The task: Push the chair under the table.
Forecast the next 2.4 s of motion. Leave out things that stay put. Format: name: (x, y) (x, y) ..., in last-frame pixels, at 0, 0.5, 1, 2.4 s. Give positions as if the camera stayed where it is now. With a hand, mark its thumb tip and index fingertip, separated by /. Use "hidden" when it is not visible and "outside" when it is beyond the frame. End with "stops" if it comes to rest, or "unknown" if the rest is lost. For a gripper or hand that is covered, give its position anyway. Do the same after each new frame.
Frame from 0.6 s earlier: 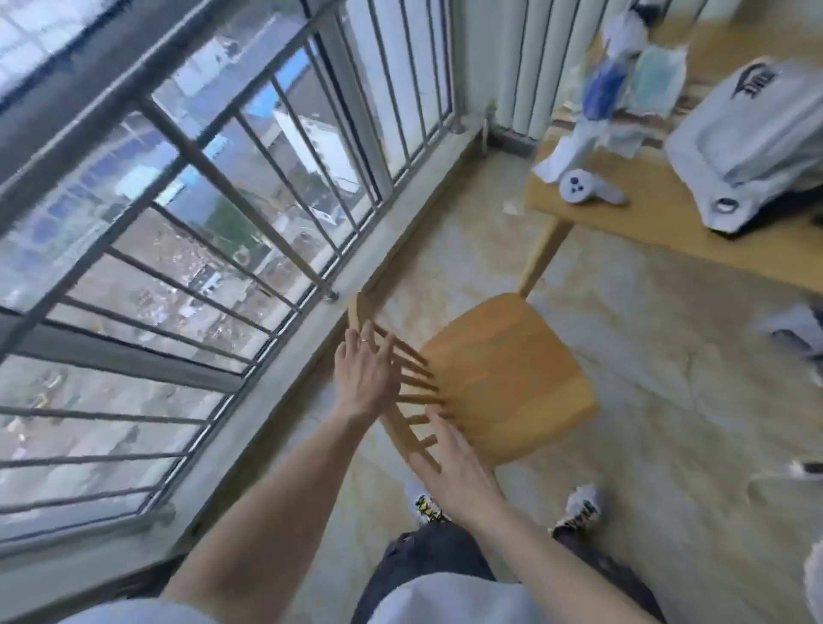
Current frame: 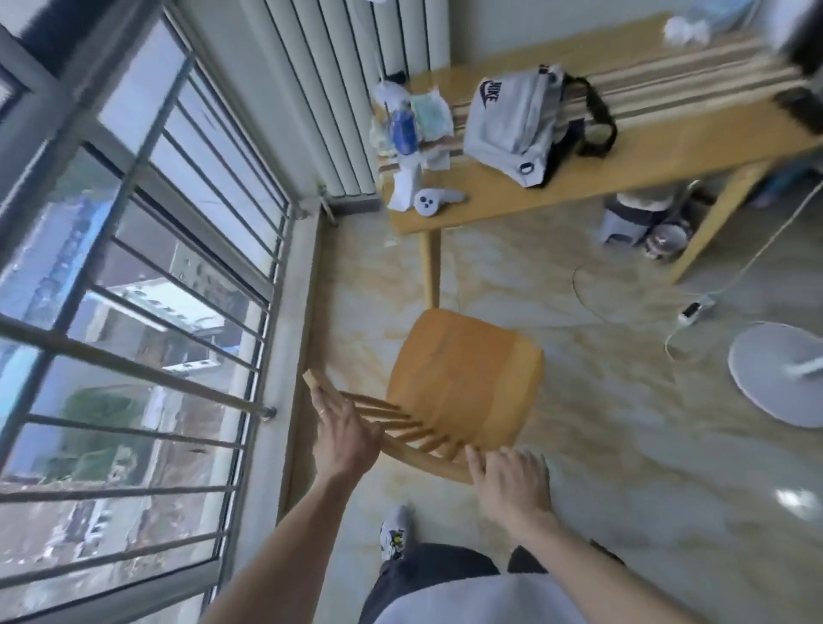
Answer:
wooden chair: (447, 396) (422, 399) (447, 339) (572, 182)
left hand: (376, 425)/(348, 405) (346, 407)/(342, 407) (373, 338)/(375, 342) (520, 189)/(519, 189)
right hand: (468, 442)/(487, 485) (486, 462)/(504, 471) (513, 394)/(522, 384) (630, 164)/(626, 166)

